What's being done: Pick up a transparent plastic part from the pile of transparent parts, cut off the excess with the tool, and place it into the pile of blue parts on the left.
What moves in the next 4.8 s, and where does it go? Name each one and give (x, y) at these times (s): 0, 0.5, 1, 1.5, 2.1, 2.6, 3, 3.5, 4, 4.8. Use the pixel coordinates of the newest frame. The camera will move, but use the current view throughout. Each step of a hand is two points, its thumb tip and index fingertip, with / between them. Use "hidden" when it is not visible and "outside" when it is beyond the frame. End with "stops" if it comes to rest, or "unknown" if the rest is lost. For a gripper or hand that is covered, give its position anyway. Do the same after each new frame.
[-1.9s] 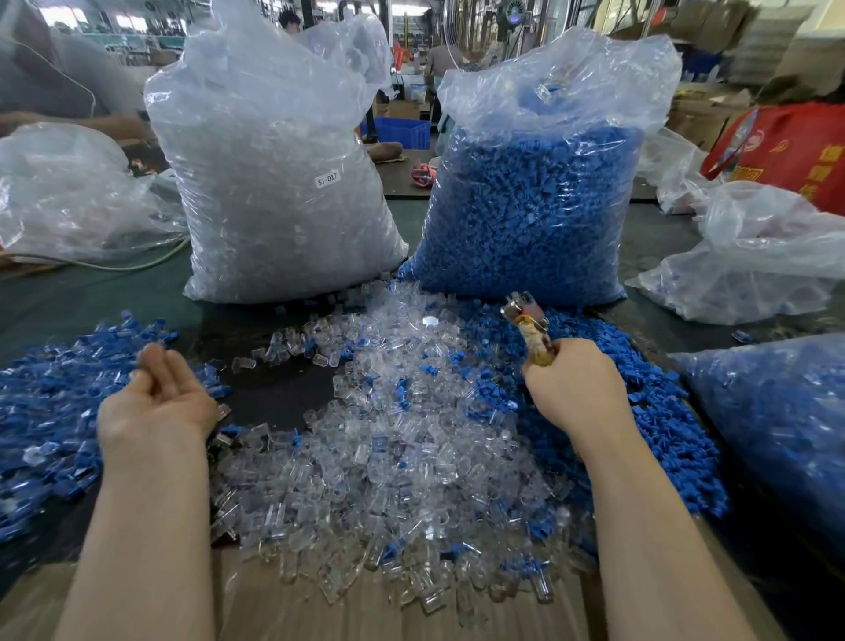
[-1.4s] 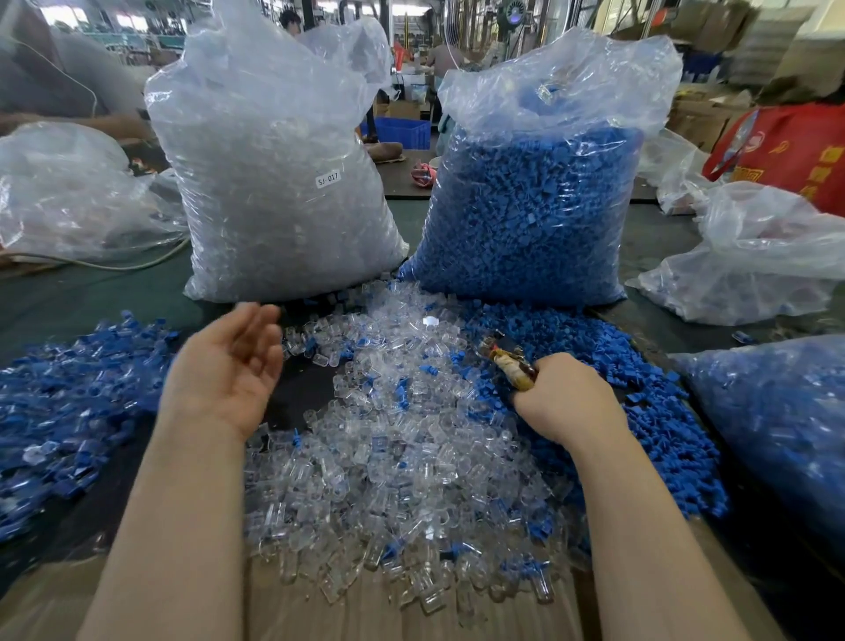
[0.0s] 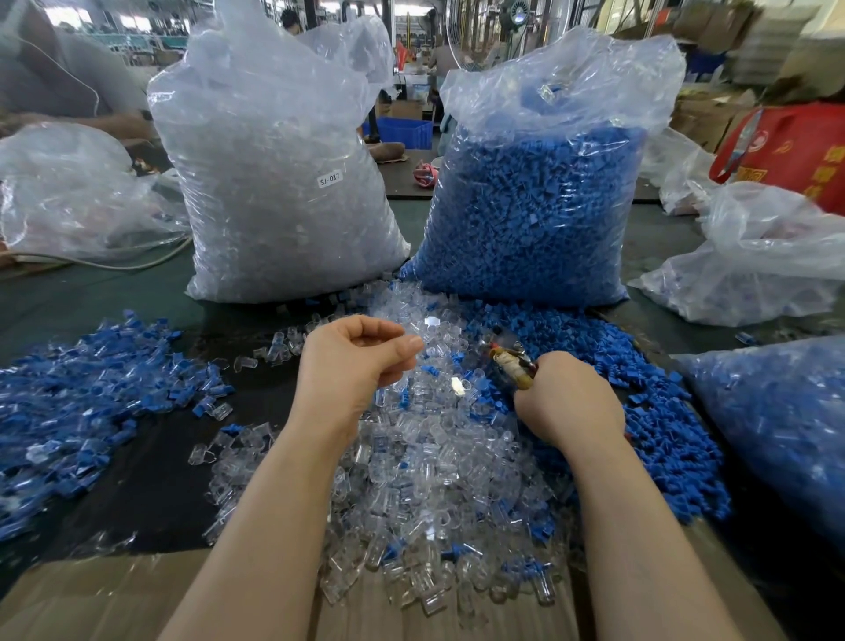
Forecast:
cutting pliers with taped handle: (516, 370) (483, 317) (479, 321) (489, 307) (473, 346) (467, 349) (467, 349) (525, 344) (524, 365) (523, 354)
transparent plastic part: (413, 338) (433, 334) (448, 348) (445, 334) (422, 317) (421, 315) (420, 315) hidden hidden hidden
small blue plastic insert: hidden (451, 342) (458, 347) (454, 336) (422, 308) (421, 306) (420, 305) hidden hidden hidden
left hand: (422, 344)/(403, 334) (435, 342)/(431, 330) (446, 354)/(457, 338) (449, 341)/(442, 331) (416, 315)/(414, 306) stops
right hand: (519, 389)/(535, 392) (454, 345)/(462, 335) (455, 353)/(464, 343) (455, 333)/(464, 325) (450, 384)/(457, 375) (468, 384)/(458, 378) (468, 383)/(459, 381) (524, 360)/(528, 364) (529, 385)/(543, 385) (523, 375)/(539, 381)

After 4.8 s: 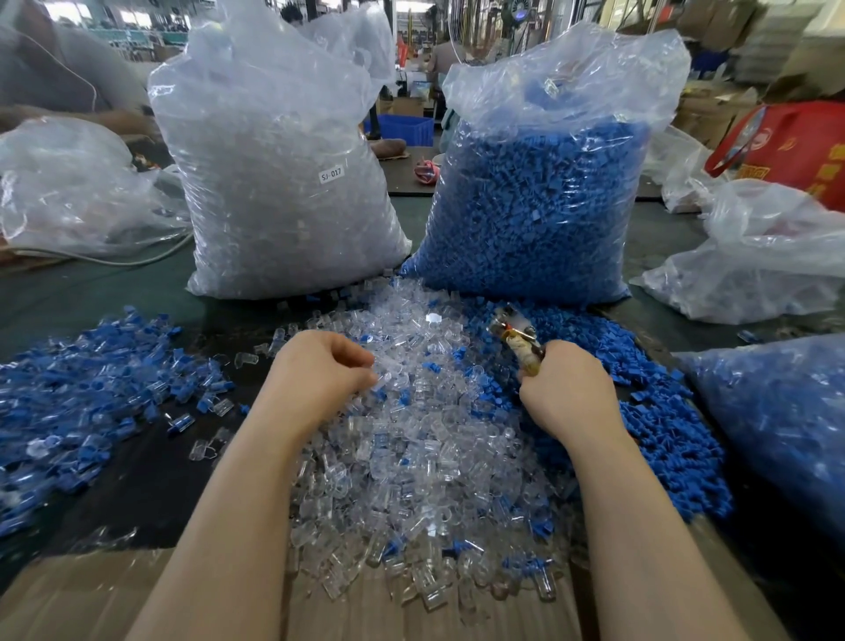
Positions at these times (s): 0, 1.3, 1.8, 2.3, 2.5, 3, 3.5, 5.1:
cutting pliers with taped handle: (524, 352) (502, 308) (493, 306) (490, 304) (485, 306) (484, 331) (476, 343) (519, 371)
small blue plastic insert: hidden (465, 324) (452, 318) (451, 313) (453, 315) (433, 306) (429, 299) hidden
left hand: (377, 374)/(375, 363) (437, 318)/(432, 321) (432, 317)/(432, 311) (445, 326)/(444, 318) (452, 324)/(451, 314) (429, 314)/(427, 310) (426, 309)/(424, 305) (211, 313)/(226, 301)
right hand: (525, 372)/(540, 378) (470, 319)/(473, 329) (458, 316)/(467, 329) (461, 312)/(471, 320) (458, 317)/(461, 325) (459, 358)/(459, 356) (456, 373)/(457, 362) (525, 392)/(537, 390)

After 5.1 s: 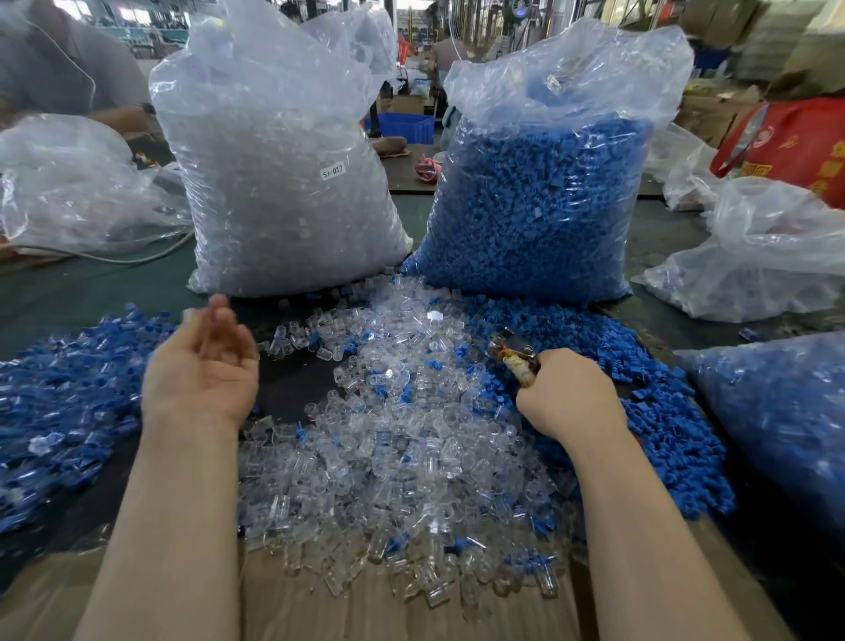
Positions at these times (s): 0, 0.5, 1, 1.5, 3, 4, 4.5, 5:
cutting pliers with taped handle: (520, 369) (514, 369) (512, 368) (516, 350) (494, 320) (478, 346) (517, 341) (529, 374)
transparent plastic part: hidden hidden (395, 343) (405, 332) (439, 318) (438, 313) hidden hidden
left hand: (212, 310)/(228, 298) (395, 391)/(389, 375) (394, 354)/(400, 338) (405, 335)/(397, 322) (436, 316)/(432, 318) (429, 310)/(431, 309) unknown
right hand: (526, 390)/(538, 387) (519, 387)/(532, 384) (524, 391)/(533, 390) (514, 368)/(527, 368) (464, 346)/(457, 337) (471, 370)/(459, 368) (507, 347)/(514, 355) (534, 387)/(549, 392)

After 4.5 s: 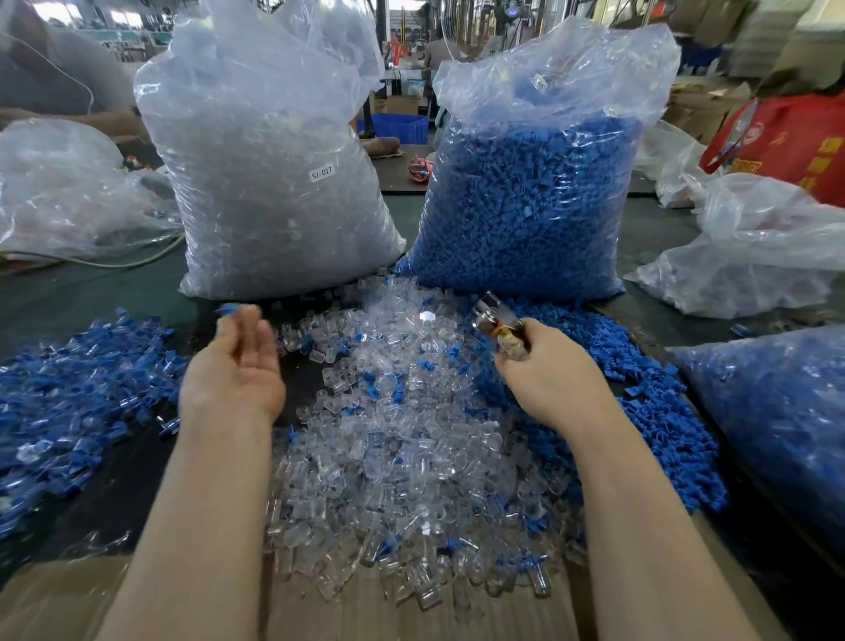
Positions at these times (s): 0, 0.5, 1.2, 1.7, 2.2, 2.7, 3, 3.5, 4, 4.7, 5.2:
cutting pliers with taped handle: (510, 341) (522, 373) (514, 373) (520, 341) (511, 320) (496, 317) (491, 314) (483, 317) (483, 311) (474, 342) (469, 345)
transparent plastic part: hidden hidden hidden (396, 338) (417, 328) (418, 334) (424, 329) (434, 329) (435, 326) (432, 315) (428, 312)
small blue plastic insert: hidden hidden hidden hidden hidden (464, 329) (450, 326) (445, 326) (442, 322) (432, 306) (427, 303)
right hand: (500, 347)/(506, 355) (527, 386)/(542, 391) (526, 391)/(536, 391) (514, 359)/(525, 359) (476, 329)/(487, 337) (467, 334)/(464, 324) (454, 330)/(459, 329) (451, 327)/(454, 325) (454, 331)/(447, 327) (450, 361)/(448, 355) (463, 359)/(450, 362)

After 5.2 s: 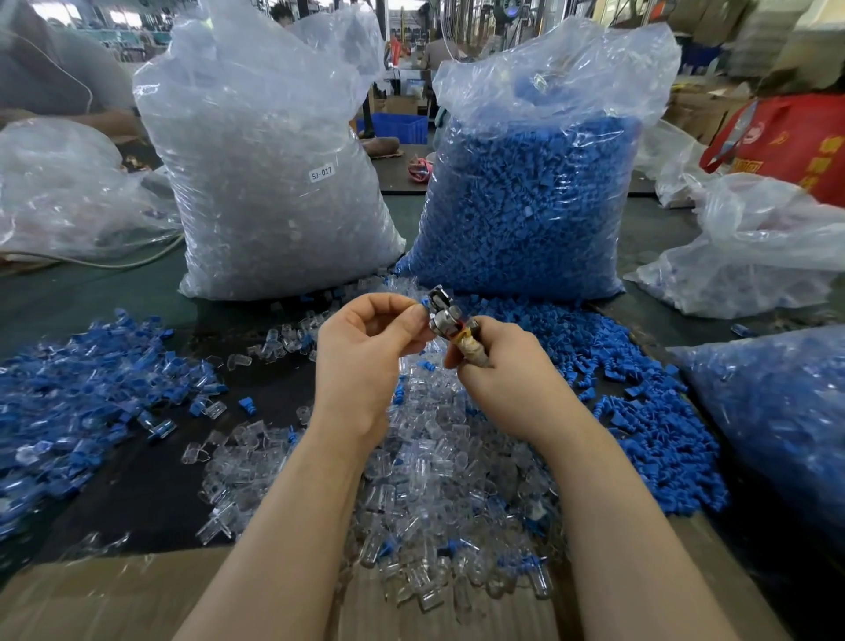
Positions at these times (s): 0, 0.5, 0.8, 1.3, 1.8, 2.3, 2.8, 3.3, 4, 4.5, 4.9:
cutting pliers with taped handle: (469, 345) (508, 337) (537, 355) (514, 370) (517, 353) (505, 318) (496, 315) (484, 312) (482, 315) (478, 335) (472, 341)
transparent plastic part: (428, 312) (240, 319) hidden hidden hidden hidden hidden hidden hidden hidden hidden
small blue plastic insert: (426, 303) (232, 315) hidden hidden hidden hidden hidden hidden hidden hidden hidden
transparent plastic part: hidden hidden hidden hidden hidden (391, 320) (398, 330) (422, 321) (436, 319) (428, 313) (432, 312)
small blue plastic insert: hidden hidden hidden hidden hidden hidden (457, 326) (443, 319) (445, 315) (428, 305) (432, 303)
left hand: (418, 313)/(420, 311) (237, 317)/(242, 313) unknown
right hand: (463, 359)/(450, 362) (506, 349)/(513, 357) (537, 380)/(551, 381) (521, 389)/(530, 390) (511, 370)/(526, 374) (475, 325)/(484, 341) (463, 320)/(471, 333) (451, 317)/(460, 328) (450, 320)/(453, 323) (455, 355)/(453, 352) (451, 359)/(448, 359)

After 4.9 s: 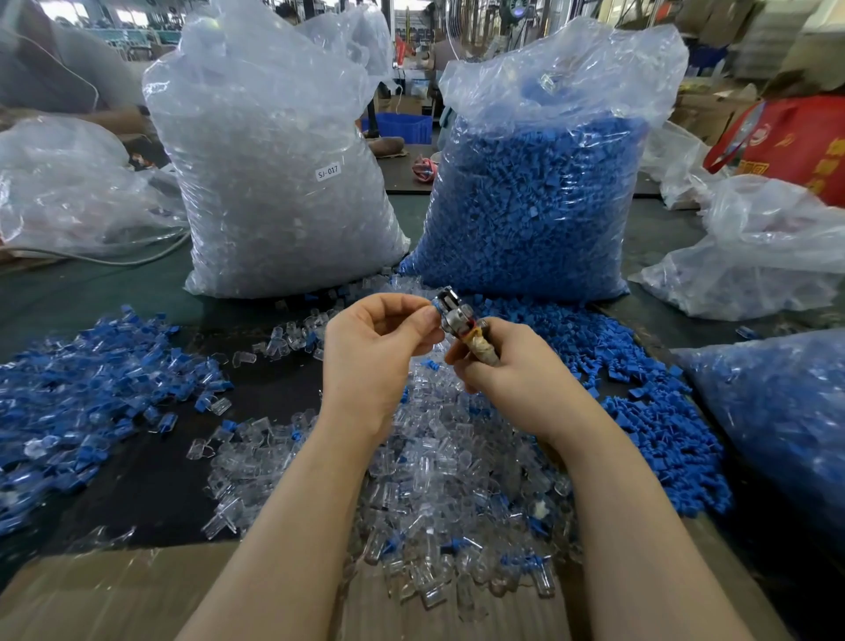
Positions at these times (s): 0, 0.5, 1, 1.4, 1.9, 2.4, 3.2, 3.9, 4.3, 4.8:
cutting pliers with taped handle: (477, 341) (474, 341) (475, 342) (473, 343) (530, 334) (542, 363) (526, 360) (532, 312) (510, 306) (493, 310)
small blue plastic insert: (437, 303) (435, 304) (434, 303) (432, 302) (176, 342) hidden hidden hidden hidden hidden
transparent plastic part: hidden hidden hidden hidden hidden hidden hidden (405, 327) (431, 321) (423, 322)
left hand: (431, 313)/(431, 309) (427, 312)/(430, 310) (425, 310)/(430, 306) (425, 310)/(428, 307) (178, 346)/(182, 331) (222, 301)/(232, 297) (352, 382)/(360, 377) (407, 342)/(407, 326) (442, 334)/(438, 316) (437, 330)/(428, 303)
right hand: (455, 359)/(452, 359) (457, 370)/(449, 362) (459, 368)/(452, 358) (463, 361)/(458, 363) (525, 348)/(536, 357) (540, 391)/(559, 391) (531, 383)/(544, 382) (499, 313)/(502, 324) (475, 314)/(474, 313) (458, 313)/(465, 320)

